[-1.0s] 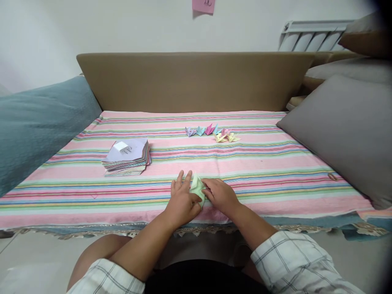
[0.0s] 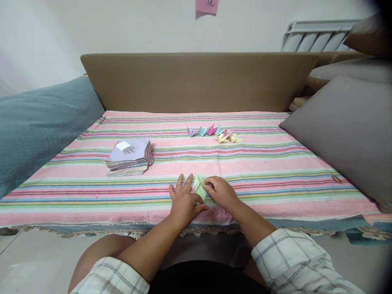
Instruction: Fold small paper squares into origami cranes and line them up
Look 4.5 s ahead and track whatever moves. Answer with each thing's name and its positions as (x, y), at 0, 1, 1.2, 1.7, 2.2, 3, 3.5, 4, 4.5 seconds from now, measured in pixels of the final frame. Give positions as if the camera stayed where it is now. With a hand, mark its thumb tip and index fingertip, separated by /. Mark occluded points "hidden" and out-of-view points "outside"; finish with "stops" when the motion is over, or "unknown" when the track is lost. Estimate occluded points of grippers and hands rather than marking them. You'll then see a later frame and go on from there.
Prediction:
left hand: (205, 207)/(203, 204) (203, 206)/(205, 198) (203, 207)/(205, 197) (203, 205)/(200, 179) (203, 205)/(205, 197) (204, 202)/(206, 198) (204, 201)/(204, 182) (199, 194)/(196, 173) (195, 189)/(197, 182)
right hand: (204, 186)/(204, 185) (204, 184)/(202, 182) (204, 181)/(202, 185) (203, 180)/(206, 187) (205, 179)/(205, 183) (204, 177)/(204, 181) (205, 179)/(204, 179) (202, 188)/(196, 187) (202, 188)/(195, 183)

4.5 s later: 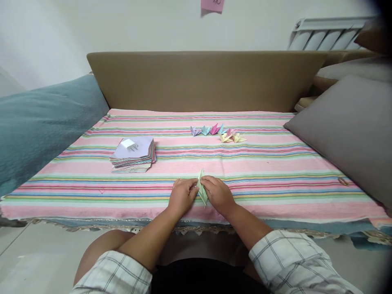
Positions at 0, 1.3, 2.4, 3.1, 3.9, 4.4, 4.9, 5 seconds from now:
left hand: (197, 188)/(200, 181) (198, 194)/(205, 189) (201, 198)/(200, 187) (199, 199)/(202, 188) (198, 200)/(204, 191) (199, 200)/(204, 190) (202, 201)/(205, 190) (202, 203)/(205, 191)
right hand: (205, 186)/(197, 182) (209, 196)/(201, 200) (208, 189)/(205, 188) (206, 191)/(200, 192) (210, 196)/(201, 200) (213, 191)/(203, 190) (204, 183)/(205, 188) (204, 183)/(204, 187)

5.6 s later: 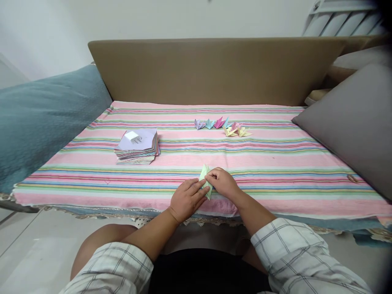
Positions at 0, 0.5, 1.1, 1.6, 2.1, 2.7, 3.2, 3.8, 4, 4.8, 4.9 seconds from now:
right hand: (207, 176)/(207, 181) (206, 176)/(206, 181) (206, 177)/(207, 182) (206, 174)/(207, 179) (206, 173)/(207, 173) (205, 173)/(205, 172) (203, 171)/(206, 172) (203, 171)/(206, 173) (203, 174)/(204, 172) (201, 174)/(205, 177) (202, 173)/(205, 176)

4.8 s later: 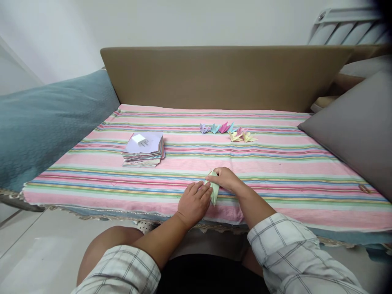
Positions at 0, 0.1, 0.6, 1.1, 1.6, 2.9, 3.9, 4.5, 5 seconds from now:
right hand: (207, 178)/(211, 181) (207, 177)/(211, 180) (208, 174)/(212, 180) (208, 174)/(212, 180) (207, 174)/(211, 179) (217, 189)/(211, 182) stops

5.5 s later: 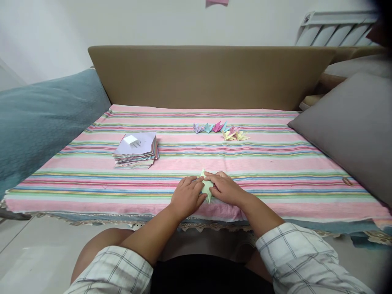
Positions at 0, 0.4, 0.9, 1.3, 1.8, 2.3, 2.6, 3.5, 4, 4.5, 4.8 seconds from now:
left hand: (206, 195)/(205, 187) (204, 195)/(204, 187) (208, 203)/(205, 187) (207, 210)/(204, 188) (208, 198)/(204, 187) (206, 194)/(208, 182) stops
right hand: (213, 188)/(203, 179) (211, 192)/(204, 182) (209, 198)/(204, 182) (206, 206)/(203, 182) (211, 185)/(206, 183) (209, 179)/(204, 173) (209, 179)/(204, 172) (209, 180)/(202, 174) (209, 179)/(201, 171) (210, 175)/(205, 169) (209, 179)/(202, 174)

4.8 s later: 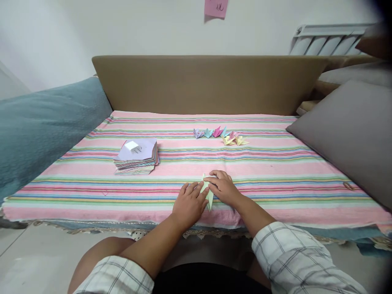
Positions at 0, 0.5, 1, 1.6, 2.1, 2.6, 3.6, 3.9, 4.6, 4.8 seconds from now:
left hand: (207, 200)/(210, 189) (207, 200)/(209, 189) (207, 200)/(209, 189) (207, 202)/(210, 191) (206, 212)/(213, 206) (206, 212)/(213, 206) (207, 213)/(213, 207) (207, 213)/(213, 207) (206, 214)/(213, 207) (204, 208)/(207, 194)
right hand: (210, 185)/(203, 180) (210, 184)/(202, 175) (213, 186)/(207, 178) (211, 186)/(202, 172) (211, 187)/(205, 174) (210, 183)/(213, 180) (209, 182)/(202, 177) (210, 181)/(204, 170) (206, 183)/(208, 182) (206, 181)/(210, 180)

